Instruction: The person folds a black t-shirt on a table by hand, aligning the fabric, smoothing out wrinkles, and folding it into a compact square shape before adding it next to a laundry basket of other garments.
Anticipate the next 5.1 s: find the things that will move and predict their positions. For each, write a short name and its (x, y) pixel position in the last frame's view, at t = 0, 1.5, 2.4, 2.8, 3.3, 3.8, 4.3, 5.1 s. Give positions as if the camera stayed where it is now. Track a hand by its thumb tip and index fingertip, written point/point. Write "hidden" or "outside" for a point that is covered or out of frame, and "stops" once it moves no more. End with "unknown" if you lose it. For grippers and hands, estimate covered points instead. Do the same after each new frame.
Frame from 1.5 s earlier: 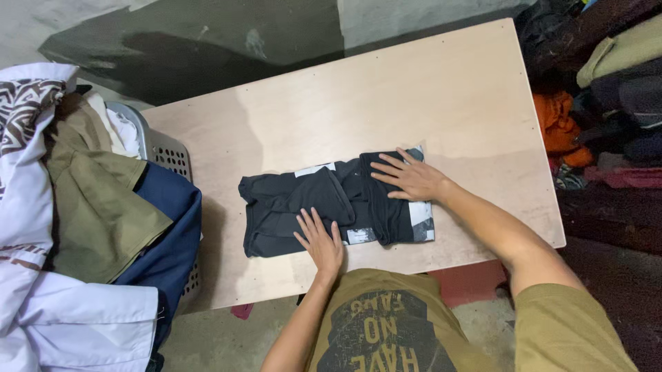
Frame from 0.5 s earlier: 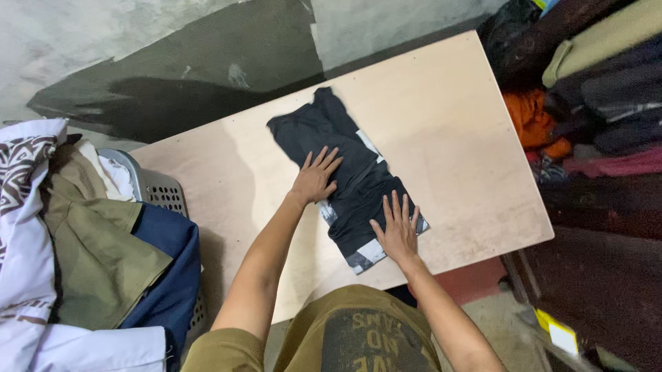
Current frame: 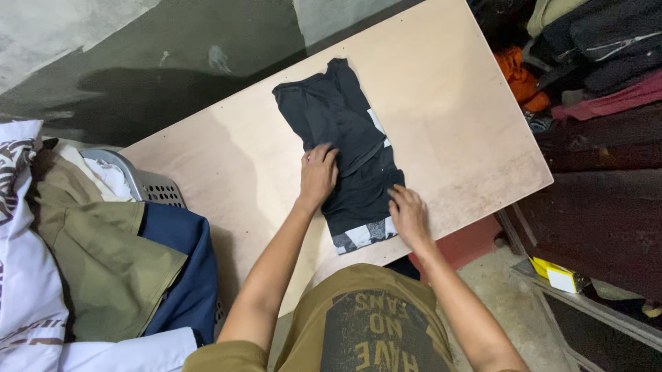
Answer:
left hand: (334, 166)/(335, 150) (323, 229)/(331, 209) (330, 206)/(327, 213) (323, 208)/(319, 203) (326, 191)/(324, 199) (339, 220)/(330, 218) (325, 219)/(326, 216) (334, 194)/(326, 180)
right hand: (390, 201)/(389, 189) (413, 199)/(388, 190) (398, 185)/(398, 182) (403, 181)/(408, 172) (403, 168)/(407, 167) (402, 196)/(408, 191) (415, 187)/(415, 186) (387, 180)/(387, 163)

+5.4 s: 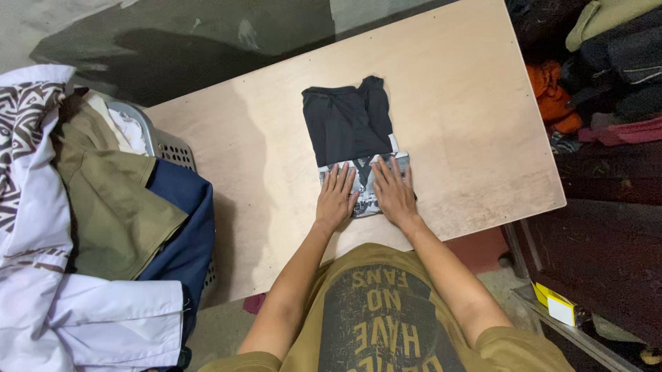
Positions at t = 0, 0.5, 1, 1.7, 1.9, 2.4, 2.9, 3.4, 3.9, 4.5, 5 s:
black printed t-shirt: (356, 149) (357, 148) (357, 146) (356, 147) (356, 151) (355, 156) (349, 208) (351, 193) (349, 194) (349, 189) (350, 188)
left hand: (359, 193)/(353, 169) (330, 188)/(314, 163) (357, 188)/(351, 164) (344, 208)/(343, 192) (344, 225)/(339, 199) (331, 215)/(337, 200) (321, 235)/(325, 224) (315, 185)/(309, 168) (312, 186)/(300, 169) (337, 195)/(330, 168) (328, 180)/(316, 156)
right hand: (374, 184)/(375, 161) (405, 174)/(415, 152) (375, 179)/(378, 158) (384, 208)/(381, 187) (383, 217)/(376, 189) (396, 214)/(389, 192) (394, 238)/(394, 229) (384, 189)/(392, 169) (387, 188)/(396, 171) (366, 185)/(378, 160) (382, 171)/(386, 151)

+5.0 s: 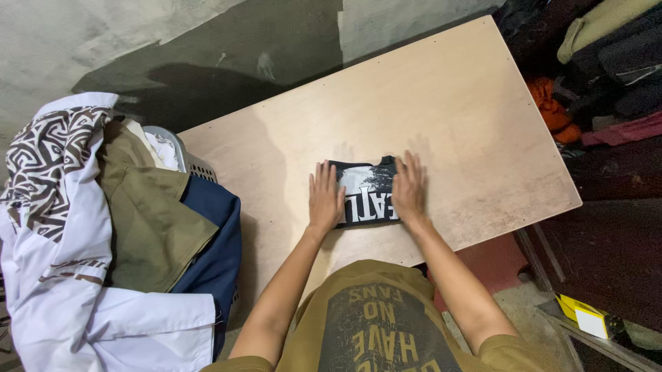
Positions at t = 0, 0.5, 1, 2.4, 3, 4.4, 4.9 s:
black printed t-shirt: (365, 193) (362, 192) (365, 192) (379, 229) (374, 208) (377, 199) (379, 197)
left hand: (344, 187)/(331, 165) (355, 197)/(345, 174) (353, 213)/(349, 192) (351, 208)/(355, 197) (340, 184)/(340, 169) (354, 172)/(350, 161) (349, 170)/(350, 164)
right hand: (395, 175)/(397, 156) (374, 193)/(375, 175) (383, 225)/(378, 204) (405, 205)/(398, 190) (401, 177)/(401, 169) (406, 168)/(407, 162) (417, 160)/(418, 160)

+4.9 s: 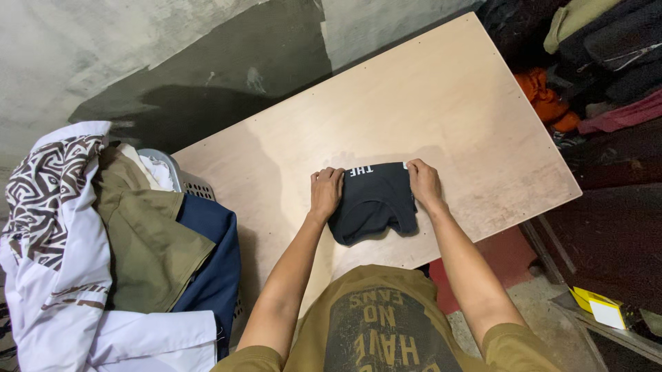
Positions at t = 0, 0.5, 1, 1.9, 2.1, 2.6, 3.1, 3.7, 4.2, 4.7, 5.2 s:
black printed t-shirt: (373, 200) (370, 199) (364, 199) (366, 200) (366, 200) (367, 196) (357, 198) (353, 202) (351, 203) (358, 193) (354, 196)
left hand: (342, 176)/(343, 170) (357, 207)/(353, 184) (340, 206)/(343, 193) (351, 190)/(345, 171) (354, 192)/(345, 172) (361, 219)/(362, 199) (340, 211)/(349, 198) (340, 209)/(344, 202) (359, 240)/(362, 221) (346, 222)/(341, 210) (331, 209)/(318, 194)
right hand: (409, 161)/(410, 161) (402, 182)/(408, 187) (388, 200)/(395, 194) (389, 180)/(390, 162) (381, 187)/(384, 167) (391, 172)/(386, 162) (390, 199)/(391, 189) (385, 218)/(388, 211) (366, 189)/(350, 177) (375, 193)/(376, 174) (390, 210)/(396, 198)

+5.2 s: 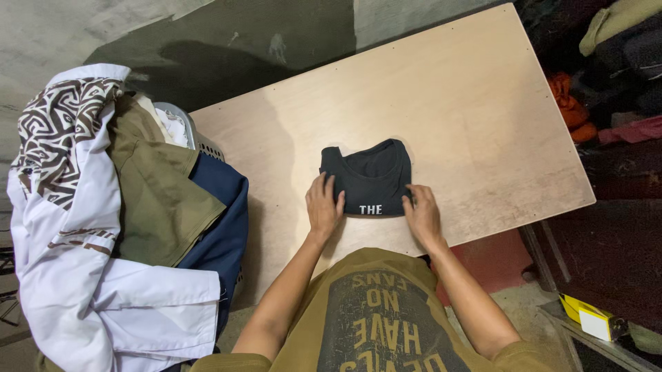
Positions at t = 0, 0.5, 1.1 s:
black printed t-shirt: (367, 181) (365, 183) (362, 194)
left hand: (343, 192)/(331, 175) (332, 180)/(316, 179) (319, 195)/(320, 191)
right hand: (402, 199)/(408, 187) (393, 187)/(408, 173) (406, 184)/(409, 172)

